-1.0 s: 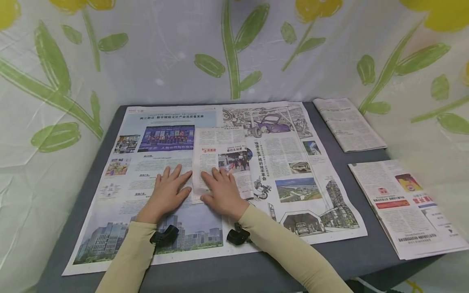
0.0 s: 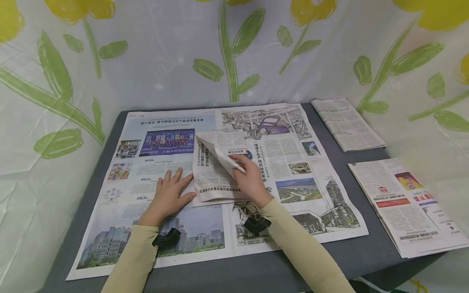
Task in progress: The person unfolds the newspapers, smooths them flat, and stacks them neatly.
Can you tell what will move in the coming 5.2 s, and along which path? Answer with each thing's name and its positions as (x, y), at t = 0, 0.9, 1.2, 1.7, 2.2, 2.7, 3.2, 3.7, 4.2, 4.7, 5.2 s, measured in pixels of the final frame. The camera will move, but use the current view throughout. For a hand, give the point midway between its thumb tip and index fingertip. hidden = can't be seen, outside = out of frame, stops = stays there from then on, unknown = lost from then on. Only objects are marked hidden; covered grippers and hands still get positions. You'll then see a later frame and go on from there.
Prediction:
newspaper with colorful flower photo pages: (221, 167) (248, 163) (250, 164) (249, 165) (250, 166) (240, 164) (228, 165) stops
right hand: (228, 162) (280, 177) (287, 179) (302, 169) (246, 193) (249, 184) (248, 160) (259, 160) (268, 163) stops

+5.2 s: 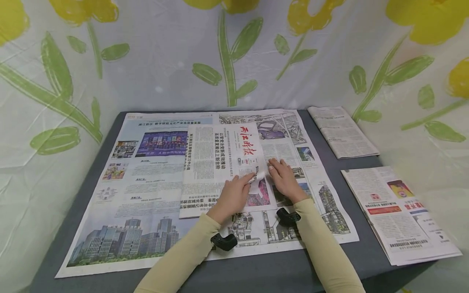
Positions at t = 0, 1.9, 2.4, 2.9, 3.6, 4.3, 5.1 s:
newspaper with colorful flower photo pages: (223, 166) (178, 171) (178, 168) (180, 171) (193, 194) (209, 182) (212, 176)
right hand: (265, 164) (251, 177) (226, 196) (229, 194) (235, 166) (242, 161) (251, 165)

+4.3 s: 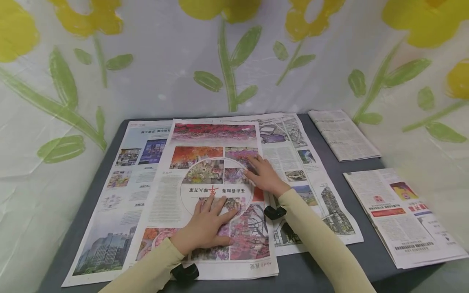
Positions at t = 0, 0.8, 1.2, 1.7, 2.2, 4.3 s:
left hand: (232, 224) (239, 208) (243, 207) (270, 217) (267, 215) unknown
right hand: (243, 164) (252, 168) stops

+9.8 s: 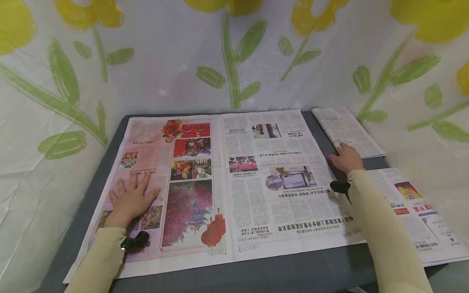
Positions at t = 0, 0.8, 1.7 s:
newspaper with red masthead and assembly hall photo: (348, 131) (348, 134) (274, 124)
right hand: (331, 153) (337, 148) (290, 133)

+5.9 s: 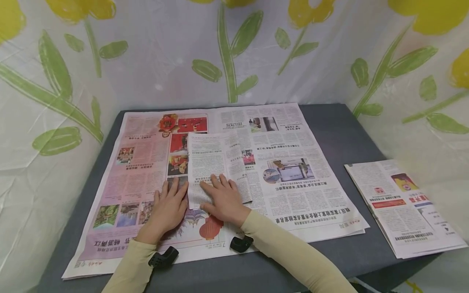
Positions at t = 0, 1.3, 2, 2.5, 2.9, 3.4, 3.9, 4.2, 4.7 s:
newspaper with red masthead and assembly hall photo: (218, 168) (241, 161) (249, 166) (250, 167) (248, 169) (234, 164) (230, 166) (230, 166) (234, 166)
right hand: (198, 193) (266, 166) (313, 174) (251, 189) (247, 194) (254, 166) (249, 161) (226, 176) (203, 200)

